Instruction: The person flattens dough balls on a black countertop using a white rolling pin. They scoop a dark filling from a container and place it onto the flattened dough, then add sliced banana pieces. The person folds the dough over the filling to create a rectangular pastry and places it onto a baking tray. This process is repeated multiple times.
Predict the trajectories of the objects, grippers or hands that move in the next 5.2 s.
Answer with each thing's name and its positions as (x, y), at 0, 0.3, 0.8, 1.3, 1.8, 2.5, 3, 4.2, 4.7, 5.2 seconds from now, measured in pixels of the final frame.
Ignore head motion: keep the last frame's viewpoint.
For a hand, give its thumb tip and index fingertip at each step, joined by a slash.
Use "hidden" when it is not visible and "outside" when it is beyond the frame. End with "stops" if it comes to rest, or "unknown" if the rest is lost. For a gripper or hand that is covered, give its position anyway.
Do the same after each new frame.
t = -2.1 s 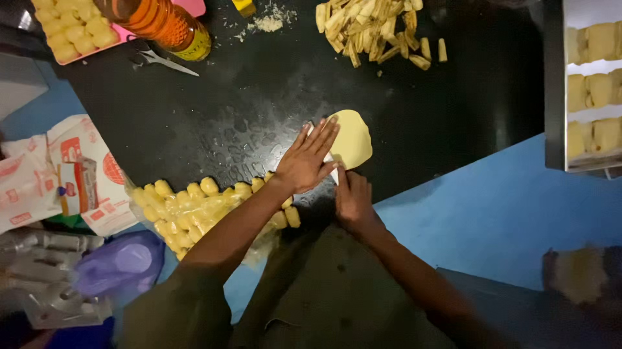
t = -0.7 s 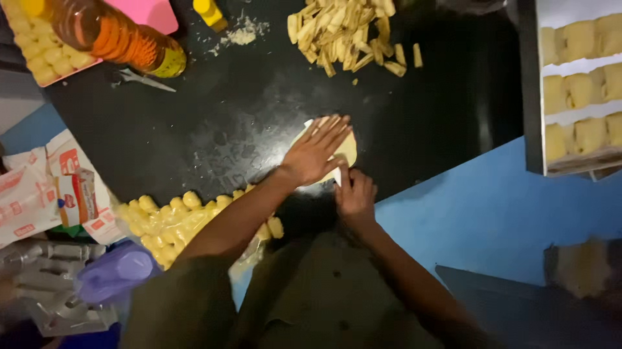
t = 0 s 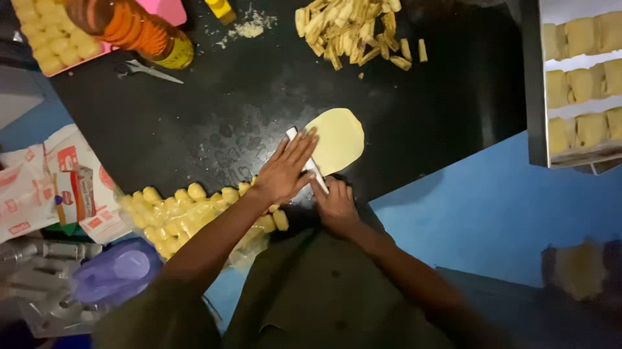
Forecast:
white rolling pin: (309, 162) (360, 133) (431, 112) (444, 111) stops
metal spoon: hidden hidden hidden hidden hidden outside (354, 128) hidden outside (411, 75)
left hand: (317, 178)/(317, 140) (326, 160)/(307, 127) (331, 159)/(300, 133) (380, 65)/(349, 35) (443, 1)/outside (427, 36)/(394, 16) (315, 217)/(316, 207) (441, 20)/outside (454, 7)/outside (376, 161)/(375, 152)
right hand: (313, 195)/(312, 176) (371, 170)/(378, 151) (455, 121)/(458, 90) outside outside outside (361, 131)/(351, 130) outside outside (424, 78)/(412, 81)

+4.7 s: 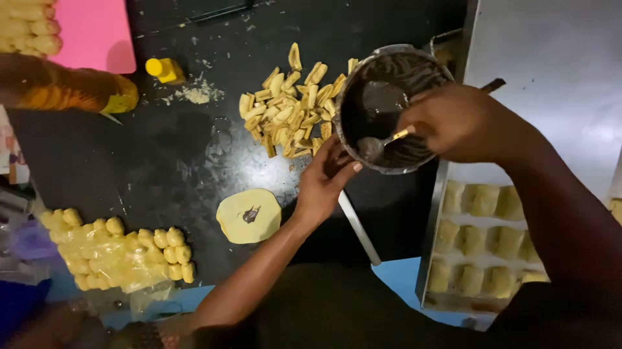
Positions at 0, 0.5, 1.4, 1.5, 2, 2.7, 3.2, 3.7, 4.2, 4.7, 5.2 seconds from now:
metal spoon: (408, 131) (303, 215) (286, 222) (278, 213) (298, 222) (383, 148) hidden hidden hidden hidden hidden
banana slice: hidden hidden hidden hidden hidden hidden hidden (267, 187) (247, 216) stops
left hand: (357, 167)/(344, 133) (267, 267)/(273, 255) (202, 312)/(205, 294) (202, 310)/(205, 292) (208, 300)/(211, 282) (221, 271)/(225, 256) (221, 269)/(225, 254) (217, 268)/(219, 253) (218, 268)/(219, 254) (221, 210)/(217, 201) (236, 200)/(236, 192)
right hand: (423, 133)/(414, 143) (311, 223)/(304, 219) (284, 229)/(285, 224) (277, 222)/(277, 215) (300, 228)/(304, 222) (374, 158)/(380, 161) (326, 133)/(336, 132) (269, 192)/(271, 183) (247, 223)/(244, 220) (261, 190)/(261, 187) (255, 199)/(254, 190)

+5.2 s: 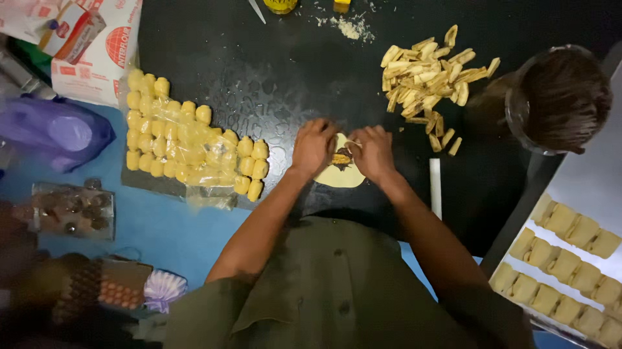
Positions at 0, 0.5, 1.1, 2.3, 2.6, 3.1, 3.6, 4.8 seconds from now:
left hand: (335, 140)/(337, 133) (328, 152)/(323, 148) (325, 177)/(325, 164) (326, 167)/(323, 163) (326, 185)/(322, 180) (326, 165)/(322, 163) (326, 162)/(324, 161) (333, 187)/(319, 151)
right hand: (349, 148)/(353, 139) (362, 155)/(359, 152) (363, 179)/(356, 167) (363, 169)/(361, 169) (353, 186)/(354, 178) (362, 170)/(361, 169) (364, 168)/(363, 168) (350, 193)/(371, 157)

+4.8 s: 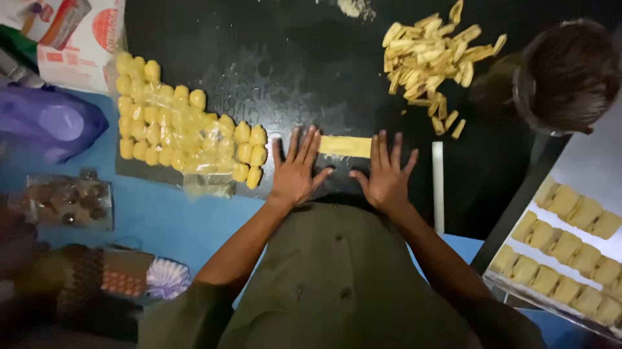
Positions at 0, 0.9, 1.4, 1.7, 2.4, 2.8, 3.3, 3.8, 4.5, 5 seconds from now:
left hand: (330, 174)/(316, 137) (330, 143)/(327, 141) (332, 146)/(335, 140) (335, 148)/(337, 141) (330, 162)/(331, 146) (331, 156)/(330, 141) (329, 156)/(335, 143) (324, 153)/(335, 136) (350, 149)/(363, 140) (336, 138)/(339, 118)
right hand: (348, 179)/(369, 143) (360, 147)/(363, 145) (345, 153)/(346, 145) (346, 151)/(346, 146) (347, 163)/(347, 145) (347, 159)/(347, 138) (348, 155)/(345, 146) (349, 152)/(345, 135) (354, 153)/(358, 128) (350, 145)/(350, 133)

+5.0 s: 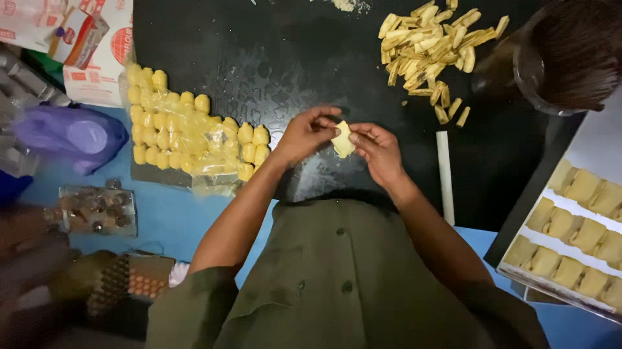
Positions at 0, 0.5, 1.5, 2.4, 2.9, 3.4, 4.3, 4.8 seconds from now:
yellow dough piece: (343, 140) (357, 154) (612, 233) outside outside hidden hidden hidden
yellow dough piece: (159, 80) (159, 80) (159, 80) (159, 80) (159, 80) (159, 80) (167, 78) (251, 91)
left hand: (336, 131)/(338, 112) (358, 154)/(354, 135) (600, 231)/(601, 212) (476, 194)/(475, 186) (421, 196)/(422, 190) (305, 183)/(305, 176) (150, 226)/(152, 220) (203, 168)/(197, 157)
right hand: (351, 138)/(352, 126) (361, 160)/(368, 142) (611, 242)/(621, 232) outside outside (536, 169)/(537, 156) (167, 81)/(169, 74) (261, 94)/(271, 79)

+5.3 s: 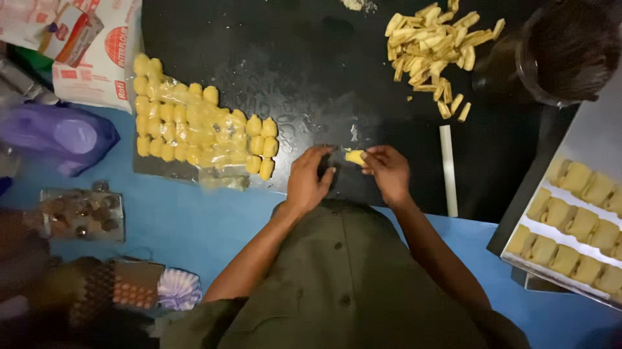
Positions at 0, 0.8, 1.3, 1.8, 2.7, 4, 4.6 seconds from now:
white rolling pin: (448, 171) (448, 171) (402, 156) (374, 119) (371, 134) (379, 106) (405, 134)
yellow dough piece: (357, 157) (353, 142) (354, 141) (356, 130) (354, 136) stops
left hand: (334, 170)/(334, 151) (369, 180)/(366, 143) (355, 152)/(343, 119) (358, 105)/(348, 75) (355, 126)/(344, 97) (357, 71)/(343, 40) (369, 144)/(359, 110)
right hand: (363, 155)/(369, 150) (419, 162)/(428, 168) (402, 162)/(405, 152) (370, 130)/(366, 110) (370, 143)/(364, 126) (376, 113)/(369, 98) (403, 147)/(412, 132)

